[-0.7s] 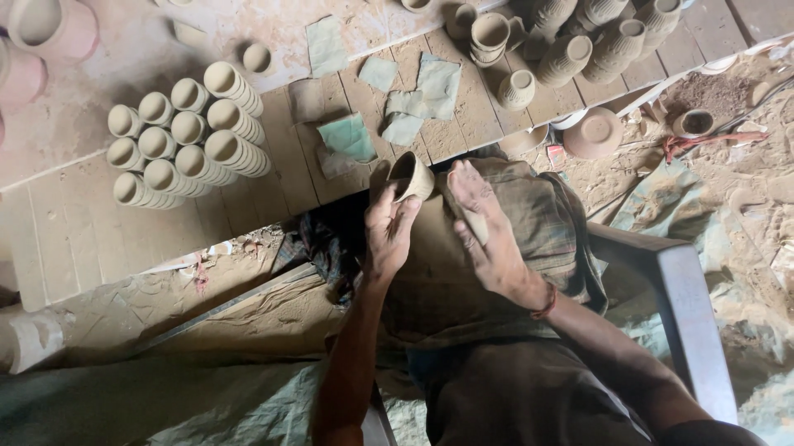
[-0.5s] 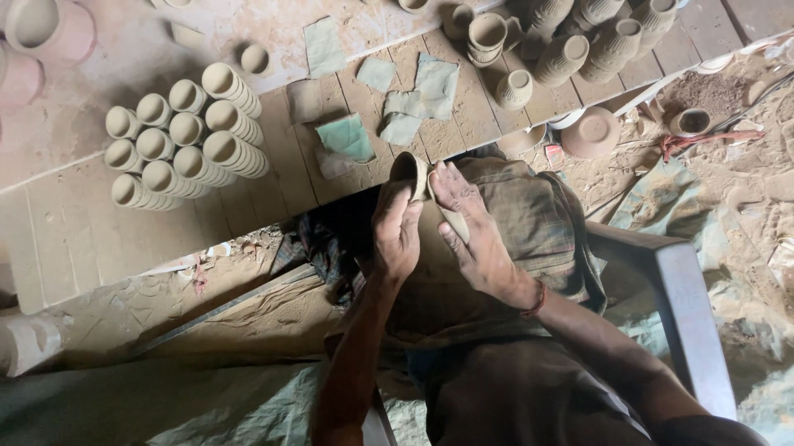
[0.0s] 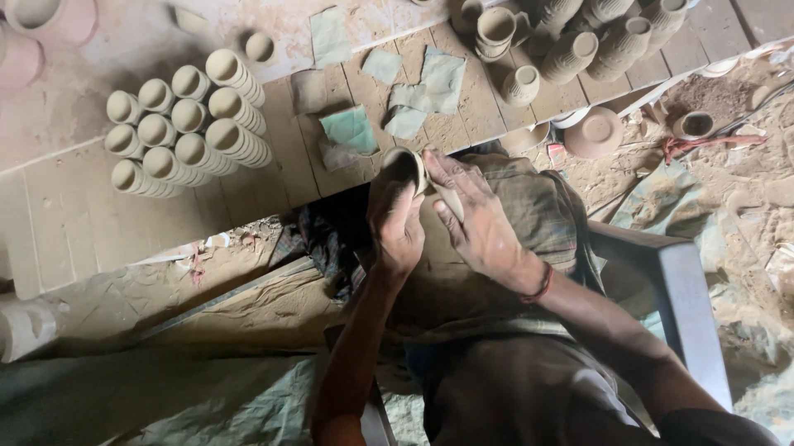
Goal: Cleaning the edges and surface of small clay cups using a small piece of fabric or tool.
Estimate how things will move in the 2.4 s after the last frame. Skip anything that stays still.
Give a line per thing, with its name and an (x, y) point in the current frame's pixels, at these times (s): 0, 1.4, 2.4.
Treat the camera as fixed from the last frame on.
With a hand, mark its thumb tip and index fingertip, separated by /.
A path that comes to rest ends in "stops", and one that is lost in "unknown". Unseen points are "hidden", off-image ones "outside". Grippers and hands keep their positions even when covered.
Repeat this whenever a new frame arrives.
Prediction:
small clay cup: (403, 172) (413, 171) (384, 159)
small dusty sanding cloth: (448, 198) (443, 166) (420, 191)
left hand: (417, 191)/(417, 172) (411, 190)/(411, 174) (402, 180)/(394, 152)
right hand: (435, 201)/(427, 153) (429, 174)/(416, 137) (413, 199)/(402, 154)

